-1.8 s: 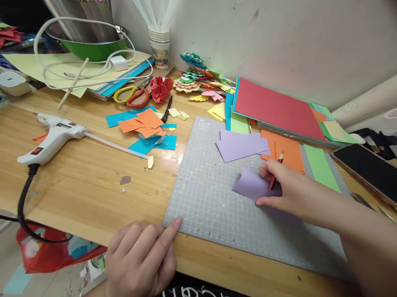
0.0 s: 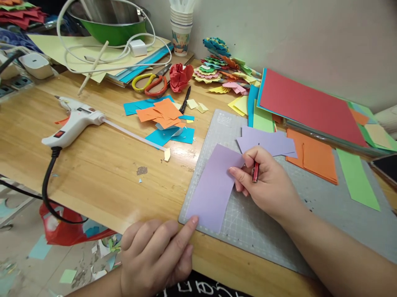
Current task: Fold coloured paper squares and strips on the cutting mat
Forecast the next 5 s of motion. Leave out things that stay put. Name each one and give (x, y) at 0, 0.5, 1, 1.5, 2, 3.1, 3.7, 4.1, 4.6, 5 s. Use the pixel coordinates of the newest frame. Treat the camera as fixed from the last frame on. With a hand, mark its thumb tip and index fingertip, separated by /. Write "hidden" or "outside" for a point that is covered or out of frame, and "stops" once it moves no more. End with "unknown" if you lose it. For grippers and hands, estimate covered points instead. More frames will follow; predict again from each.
red and black pencil: (256, 169) (255, 169) (247, 165) (245, 163) (244, 163) (241, 163) (257, 160) (234, 172) (219, 184) (218, 184)
left hand: (186, 238)/(195, 221) (184, 236)/(195, 220) (182, 231)/(193, 220) (182, 230)/(194, 219) (182, 229)/(194, 219) (183, 232)/(195, 222) (201, 230)/(197, 235) (198, 231)/(192, 236) stops
right hand: (230, 168)/(248, 170) (230, 168)/(247, 170) (224, 167)/(240, 166) (223, 167)/(238, 164) (224, 167)/(238, 165) (223, 168)/(235, 164) (239, 155)/(245, 155) (218, 171)/(210, 175) (205, 186)/(212, 190) (204, 185)/(211, 191)

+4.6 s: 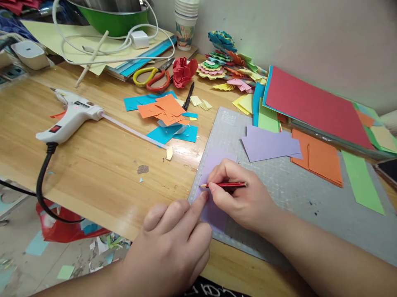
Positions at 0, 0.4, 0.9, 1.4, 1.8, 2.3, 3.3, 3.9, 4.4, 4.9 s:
red and black pencil: (225, 186) (224, 185) (223, 186) (262, 197) (258, 251) (255, 249) (255, 249) (256, 248) (254, 249) (255, 245)
left hand: (203, 233)/(195, 239) (203, 234)/(195, 239) (203, 232)/(195, 240) (212, 212)/(203, 221) (220, 214)/(222, 209) stops
right hand: (210, 187)/(217, 191) (208, 186)/(216, 193) (208, 188)/(216, 195) (247, 193)/(244, 199) (238, 242)/(247, 252) (235, 241)/(245, 252) (235, 242)/(245, 255) (236, 243)/(246, 254) (235, 244)/(244, 255) (238, 239)/(246, 251)

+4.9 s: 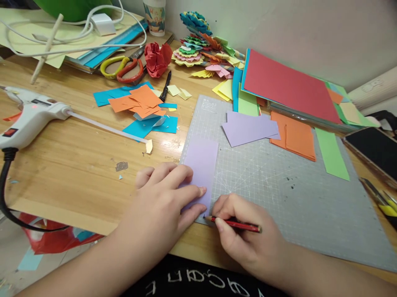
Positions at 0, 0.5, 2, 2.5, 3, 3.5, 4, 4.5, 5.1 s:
purple paper strip: (200, 175) (200, 175) (260, 183) (268, 185) (266, 180) (259, 180) (258, 180) (255, 175) (258, 174)
red and black pencil: (234, 224) (259, 213) (304, 172) (305, 176) (298, 176) (289, 174) (287, 176) (288, 175) (297, 166)
left hand: (203, 202)/(205, 196) (158, 194)/(158, 184) (267, 211)/(261, 214) (285, 196)/(271, 196) (283, 202)/(276, 206) (254, 200)/(271, 203) (251, 203)/(268, 206) (257, 212)/(268, 206) (265, 216)/(276, 206)
right hand: (219, 221)/(226, 230) (239, 207)/(225, 201) (293, 180)/(295, 173) (293, 181)/(296, 178) (278, 182)/(286, 178) (274, 180)/(282, 178) (272, 179)/(280, 177) (272, 177)/(280, 176) (281, 169)/(288, 166)

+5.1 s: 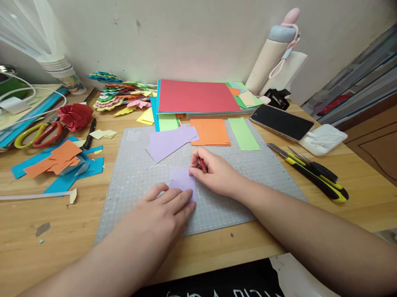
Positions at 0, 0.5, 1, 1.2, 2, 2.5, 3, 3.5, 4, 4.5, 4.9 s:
purple paper strip: (183, 181) (183, 182) (183, 183) (183, 183) (183, 183) (182, 189) (182, 190) (181, 189) (180, 182) (179, 193) (172, 196)
red and black pencil: (202, 164) (202, 164) (202, 169) (201, 169) (199, 167) (199, 167) (199, 167) (197, 166) (197, 181) (204, 182) (220, 174)
left hand: (186, 219)/(198, 205) (186, 218)/(196, 208) (185, 218)/(196, 208) (185, 219)/(196, 209) (183, 218)/(194, 212) (185, 215)/(181, 221) (172, 212)/(167, 222) (157, 212)/(153, 215) (178, 198)/(179, 201) (178, 202)/(181, 206) (162, 205)/(164, 212)
right hand: (193, 171)/(195, 167) (193, 171)/(195, 167) (196, 177)/(195, 171) (194, 180)/(195, 172) (192, 184)/(194, 175) (191, 186)/(193, 176) (192, 186)/(194, 176) (192, 185)/(194, 176) (184, 204)/(186, 194) (192, 204)/(183, 206) (206, 186)/(197, 195)

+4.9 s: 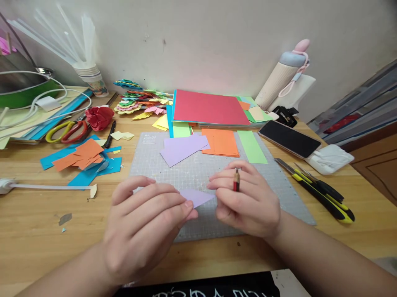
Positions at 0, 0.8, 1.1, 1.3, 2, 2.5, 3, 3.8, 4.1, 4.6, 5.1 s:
purple paper strip: (194, 198) (197, 234) (204, 226) (206, 220) (199, 188) (197, 212) (193, 205) (194, 213) (190, 208) (198, 210) (199, 220)
red and black pencil: (236, 183) (203, 193) (213, 181) (218, 173) (215, 175) (232, 168) (215, 187) (227, 187) (219, 194) (229, 219) (239, 186)
left hand: (187, 205)/(189, 211) (189, 210)/(190, 219) (181, 208)/(177, 216) (172, 201)/(169, 208) (175, 187)/(188, 187) (202, 204)/(210, 197) (189, 188)/(195, 181) (195, 199)/(188, 205) (195, 204)/(193, 209) (192, 225)/(208, 227) (192, 207)/(187, 217)
right hand: (222, 192)/(215, 200) (199, 210)/(202, 219) (205, 200)/(211, 212) (217, 187)/(221, 198) (217, 167)/(212, 177) (212, 180)/(229, 177) (200, 188)/(199, 190) (211, 192)/(203, 186) (203, 203)/(197, 208) (208, 230)/(202, 238) (225, 198)/(228, 197)

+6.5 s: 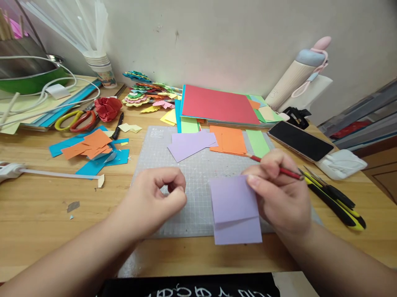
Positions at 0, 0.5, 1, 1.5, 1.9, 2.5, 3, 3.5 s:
purple paper strip: (235, 210) (206, 228) (200, 210) (205, 190) (204, 191) (203, 185) stops
red and black pencil: (276, 168) (237, 189) (252, 169) (234, 177) (239, 155) (227, 167) stops
left hand: (186, 192)/(184, 201) (206, 207)/(202, 216) (195, 187)/(189, 198) (196, 180)/(197, 167) (188, 170)/(184, 157) (186, 182)/(186, 183) (186, 184)/(193, 177) (186, 184)/(192, 176)
right hand: (246, 179)/(267, 184) (219, 203)/(233, 205) (234, 184)/(252, 182) (216, 193)/(230, 188) (221, 166)/(235, 162) (219, 171)/(223, 170) (224, 172)/(227, 170) (226, 173)/(228, 172)

